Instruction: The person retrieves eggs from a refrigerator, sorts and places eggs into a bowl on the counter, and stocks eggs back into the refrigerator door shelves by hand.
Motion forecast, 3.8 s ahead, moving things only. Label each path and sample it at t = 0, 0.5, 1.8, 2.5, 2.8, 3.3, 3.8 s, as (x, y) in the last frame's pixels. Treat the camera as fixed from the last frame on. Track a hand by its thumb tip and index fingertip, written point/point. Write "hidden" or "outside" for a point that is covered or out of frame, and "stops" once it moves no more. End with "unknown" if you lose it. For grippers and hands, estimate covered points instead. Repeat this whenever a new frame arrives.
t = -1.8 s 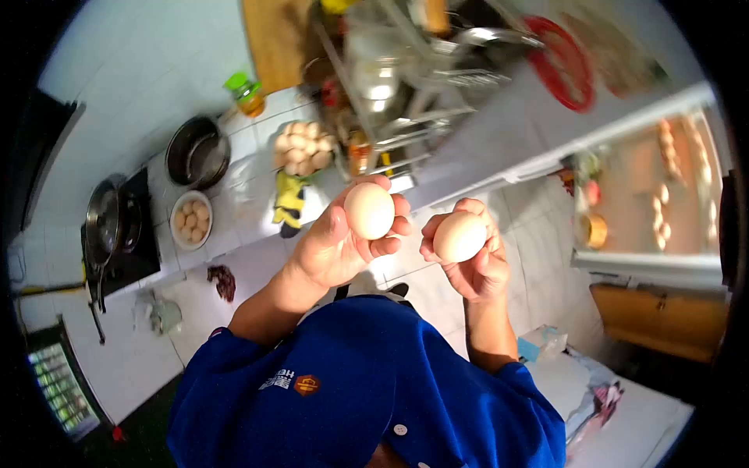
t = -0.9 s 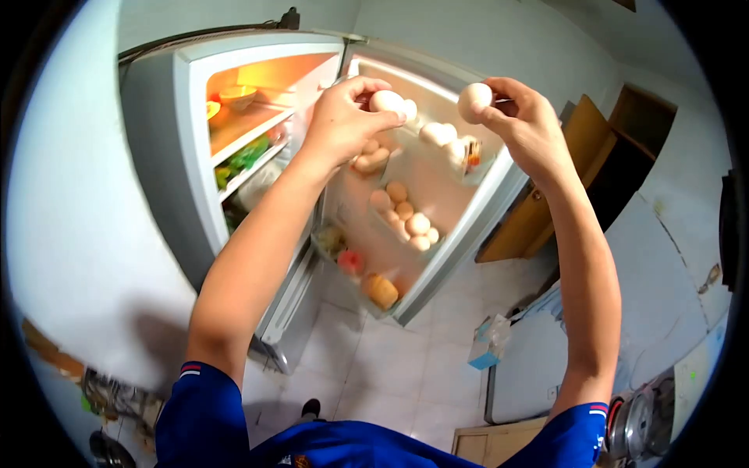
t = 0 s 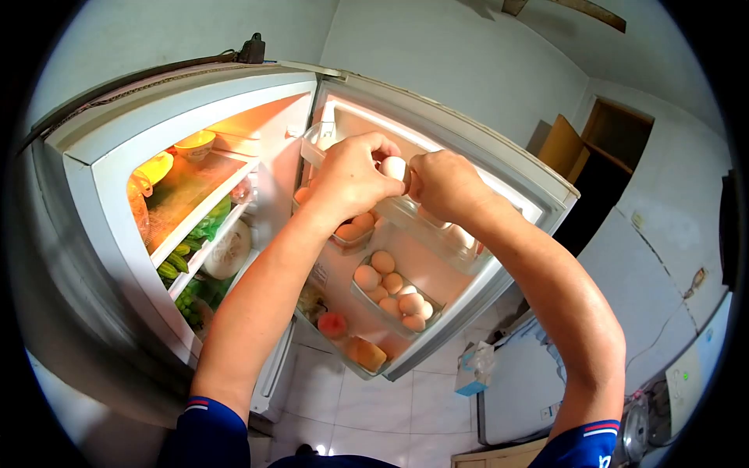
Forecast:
pale brown egg: (392, 170) (395, 171) hidden (420, 192) hidden hidden hidden
left hand: (399, 186)/(395, 160) (400, 187)/(395, 164) (409, 202)/(410, 179) (407, 207)/(404, 196) (436, 230)/(437, 213) outside unknown
right hand: (423, 190)/(423, 188) (419, 186)/(427, 183) (477, 180)/(481, 180) (516, 230)/(515, 221) (525, 321)/(520, 302) outside unknown

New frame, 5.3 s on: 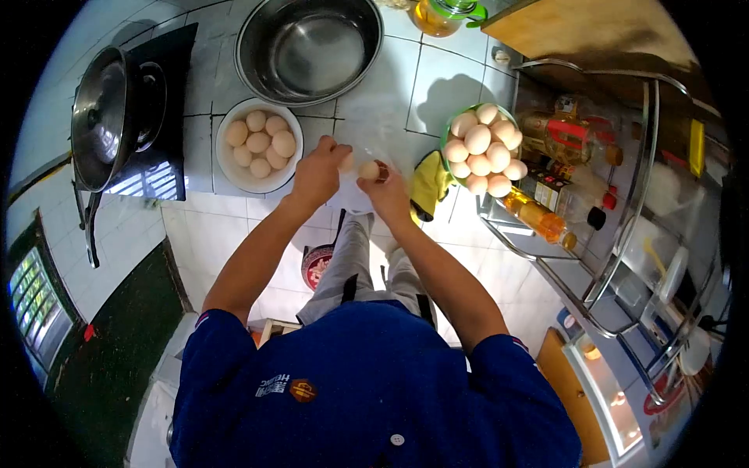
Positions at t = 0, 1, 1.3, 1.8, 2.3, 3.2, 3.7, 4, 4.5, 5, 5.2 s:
cream-colored egg: (345, 161) (349, 159) (333, 162) (425, 324) (547, 435) (652, 426) (656, 420) (669, 413) (685, 396) (684, 387) (684, 386)
pale brown egg: (370, 171) (407, 187) (422, 201) (533, 378) (555, 436) (603, 458) (610, 460) (620, 459) (647, 445) (652, 437) (652, 436)
clear plastic bag: (369, 150) (383, 149) (389, 122) (389, 122) (389, 122) hidden hidden hidden hidden hidden hidden
left hand: (333, 164)/(345, 154) (353, 170)/(352, 158) (327, 166)/(340, 156) (419, 373)/(445, 267) (545, 443)/(560, 425) (661, 420)/(651, 429) (665, 415)/(656, 423) (676, 411)/(670, 415) unknown
right hand: (360, 183)/(376, 165) (428, 188)/(393, 169) (444, 201)/(407, 179) (557, 390)/(523, 357) (548, 447)/(567, 422) (599, 463)/(608, 454) (607, 464)/(614, 457) (617, 461)/(623, 458) (646, 445)/(649, 445) (649, 437)/(654, 438) (648, 437)/(654, 436)

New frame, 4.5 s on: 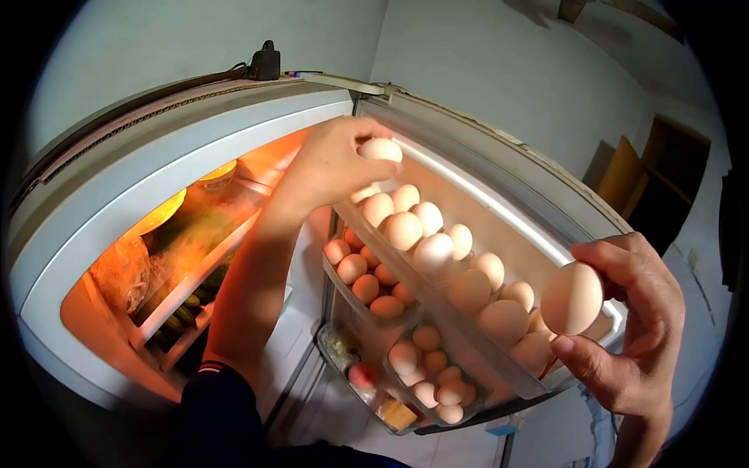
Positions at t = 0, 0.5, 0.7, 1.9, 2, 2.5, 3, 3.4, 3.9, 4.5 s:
cream-colored egg: (380, 153) (384, 171) (382, 168) (368, 165) (366, 164) (359, 166) (345, 162) (332, 166) (324, 168) (332, 171)
pale brown egg: (572, 298) (533, 278) (530, 279) (457, 201) (436, 184) (382, 163) hidden hidden hidden hidden
left hand: (394, 167)/(385, 144) (392, 183)/(383, 158) (388, 180)/(380, 154) (367, 177)/(379, 150) (365, 177)/(376, 153) (349, 166)/(359, 154) (338, 170)/(345, 145) (330, 174)/(333, 147) (335, 183)/(330, 150) (343, 184)/(337, 154)
right hand: (553, 348)/(583, 255) (520, 328)/(541, 243) (521, 329)/(535, 246) (470, 222)/(467, 184) (449, 197)/(448, 167) (384, 156)/(392, 158) (388, 173)/(378, 168) (367, 174)/(364, 179) (368, 192)/(366, 179) (367, 187)/(364, 187)

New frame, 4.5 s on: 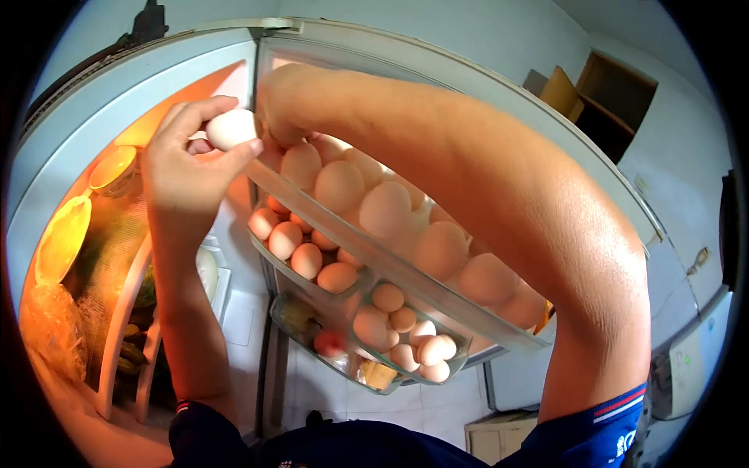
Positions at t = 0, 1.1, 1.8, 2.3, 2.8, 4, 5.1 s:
cream-colored egg: (233, 130) (286, 117) (297, 129) (297, 129) (297, 129) hidden hidden
refrigerator door: (410, 240) (410, 240) (410, 240) (410, 240) (413, 249) (309, 372) (363, 390)
left hand: (250, 143)/(236, 106) (318, 128)/(278, 122) (264, 91)/(263, 96) (301, 418)/(307, 417) outside outside outside
right hand: (283, 140)/(280, 140) (412, 115)/(417, 93) (616, 231)/(613, 187) (518, 350)/(517, 322) (499, 376)/(516, 339) outside outside/(371, 456)

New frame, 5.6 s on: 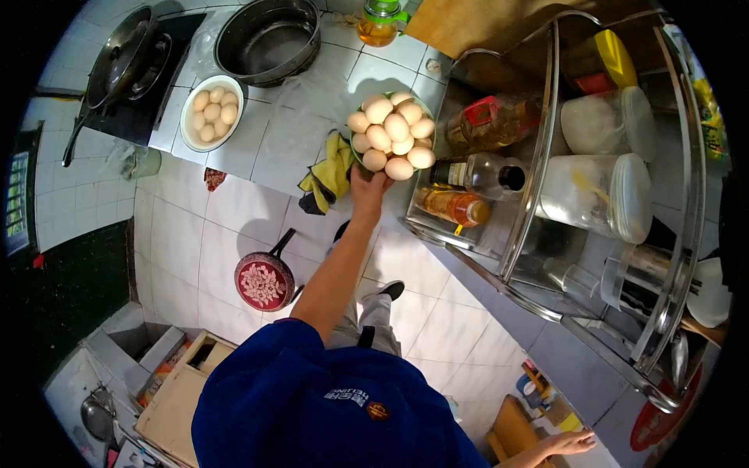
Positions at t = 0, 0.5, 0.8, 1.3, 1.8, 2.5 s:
green bowl heaped with eggs: (391, 136) (388, 131) (387, 129) (381, 126) (373, 130) (376, 117)
left hand: (386, 169)/(371, 153) (367, 162)/(356, 143) (367, 160)/(361, 143) (359, 159)/(352, 135) (344, 159)/(339, 135) (360, 104)/(362, 83)
right hand: (590, 431)/(592, 441) (478, 367)/(478, 363) (397, 295)/(396, 282) (422, 180)/(430, 176) (403, 168)/(410, 158) (406, 161)/(406, 152)

